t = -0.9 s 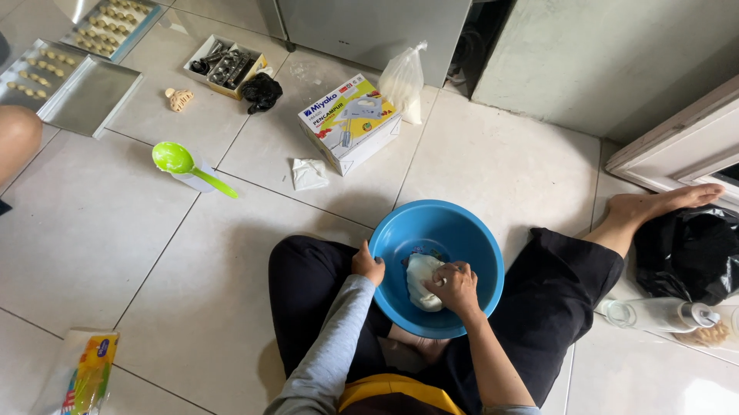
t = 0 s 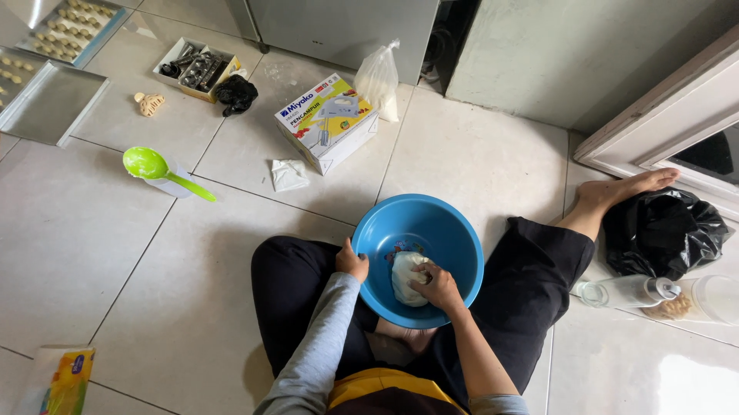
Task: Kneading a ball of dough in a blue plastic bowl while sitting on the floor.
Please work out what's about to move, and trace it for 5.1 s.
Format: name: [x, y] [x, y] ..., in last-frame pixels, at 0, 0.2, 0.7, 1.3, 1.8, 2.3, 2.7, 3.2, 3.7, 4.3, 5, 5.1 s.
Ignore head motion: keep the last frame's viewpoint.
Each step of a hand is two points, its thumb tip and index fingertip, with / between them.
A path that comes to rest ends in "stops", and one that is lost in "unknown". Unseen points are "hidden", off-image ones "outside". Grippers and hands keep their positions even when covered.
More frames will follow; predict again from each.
ball of white dough: [410, 278] [410, 279] [409, 284] [413, 287] [406, 284] [405, 283] [396, 273] [397, 284] [387, 275] [389, 275] [391, 278] [392, 281]
left hand: [360, 253]/[347, 239] [361, 254]/[347, 240] [361, 258]/[347, 244] [359, 257]/[348, 244] [367, 242]/[359, 227] [368, 239]/[359, 226] [366, 239]/[358, 225] [365, 239]/[356, 225] [366, 239]/[358, 226] [364, 246]/[358, 234] stops
right hand: [410, 282]/[414, 269] [411, 284]/[415, 271] [411, 288]/[416, 276] [399, 305]/[402, 305] [378, 277]/[380, 281] [377, 274]/[378, 268] [411, 280]/[406, 266] [422, 277]/[426, 285] [379, 294]/[381, 277] [369, 267]/[371, 273] [431, 270]/[427, 268] [426, 269]/[421, 268]

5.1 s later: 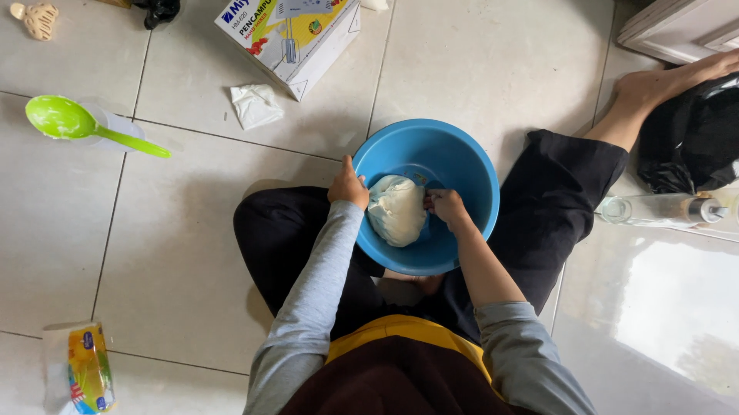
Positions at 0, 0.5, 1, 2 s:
right hand: [435, 195]/[428, 192] [415, 177]/[411, 178] [386, 232]/[382, 235] [417, 247]/[410, 236]

